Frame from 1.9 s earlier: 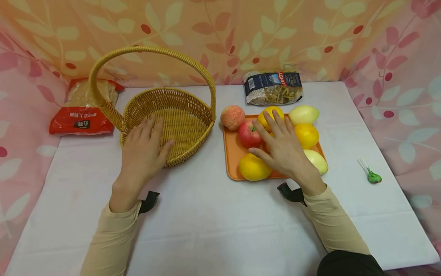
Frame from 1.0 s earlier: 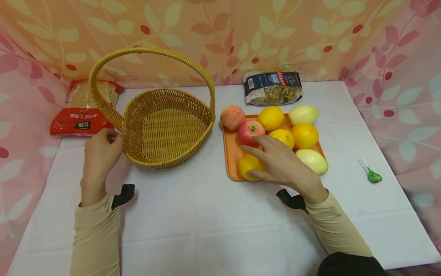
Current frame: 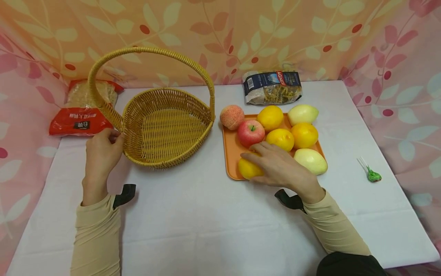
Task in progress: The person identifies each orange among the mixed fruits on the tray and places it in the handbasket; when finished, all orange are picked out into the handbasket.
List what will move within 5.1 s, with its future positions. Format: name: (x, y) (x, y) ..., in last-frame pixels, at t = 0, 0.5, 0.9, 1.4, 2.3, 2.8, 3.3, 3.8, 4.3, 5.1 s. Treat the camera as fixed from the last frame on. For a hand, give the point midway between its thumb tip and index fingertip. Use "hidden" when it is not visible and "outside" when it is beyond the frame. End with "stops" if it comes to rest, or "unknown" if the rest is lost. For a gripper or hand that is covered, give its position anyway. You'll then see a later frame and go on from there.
yellow-orange oval orange: (252, 166) (253, 166) (253, 166) (253, 165) (248, 157) (243, 152) (238, 146) (217, 133) (199, 125) (187, 127)
right hand: (246, 169) (247, 169) (246, 168) (246, 167) (241, 157) (238, 154) (233, 146) (213, 133) (189, 122) (181, 127)

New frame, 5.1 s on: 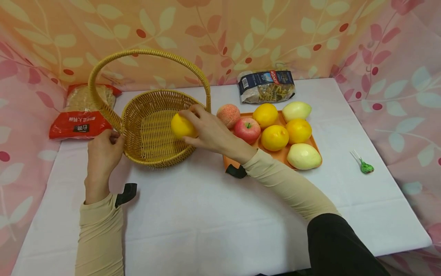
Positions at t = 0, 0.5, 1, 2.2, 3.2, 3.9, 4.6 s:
yellow-orange oval orange: (185, 126) (183, 131) (184, 131) (176, 140) (169, 142) stops
right hand: (179, 125) (176, 129) (179, 128) (171, 138) (186, 131) (273, 117) (296, 126)

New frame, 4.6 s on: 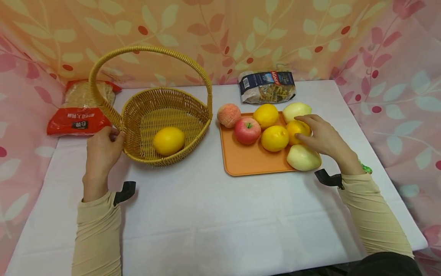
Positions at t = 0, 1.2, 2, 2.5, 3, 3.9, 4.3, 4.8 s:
round orange: (298, 132) (299, 125) (277, 106) (247, 106) (223, 113) (191, 122) stops
right hand: (297, 127) (298, 121) (277, 104) (244, 105) (219, 114) (184, 124) stops

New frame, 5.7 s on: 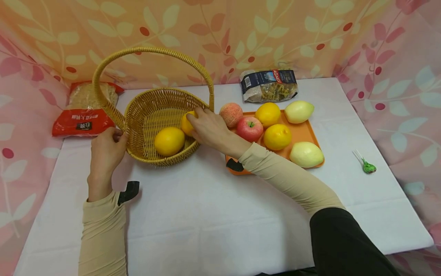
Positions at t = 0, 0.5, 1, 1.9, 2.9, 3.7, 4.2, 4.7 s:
round orange: (278, 136) (278, 136) (278, 136) (278, 136) (277, 139) (278, 131) (257, 122) (222, 123)
right hand: (189, 123) (188, 122) (202, 115) (279, 124) (273, 136) (276, 125) (254, 115) (219, 120)

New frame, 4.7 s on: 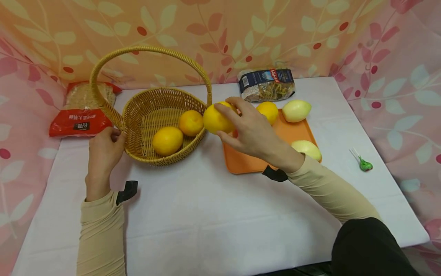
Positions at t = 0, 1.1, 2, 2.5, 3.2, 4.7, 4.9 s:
round orange: (220, 119) (169, 102) (168, 99) (169, 102) (171, 108) stops
right hand: (217, 119) (165, 103) (161, 98) (162, 99) (169, 106) (191, 117) (209, 112)

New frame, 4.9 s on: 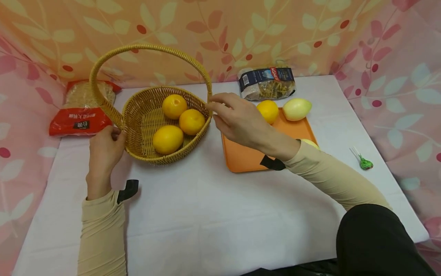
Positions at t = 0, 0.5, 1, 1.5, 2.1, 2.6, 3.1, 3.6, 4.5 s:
round orange: (267, 112) (267, 112) (267, 112) (263, 115) (263, 116) (264, 115) (266, 108) (256, 105) (208, 120)
right hand: (209, 111) (256, 93) (258, 115) (258, 117) (261, 117) (261, 116) (263, 107) (251, 104) (205, 121)

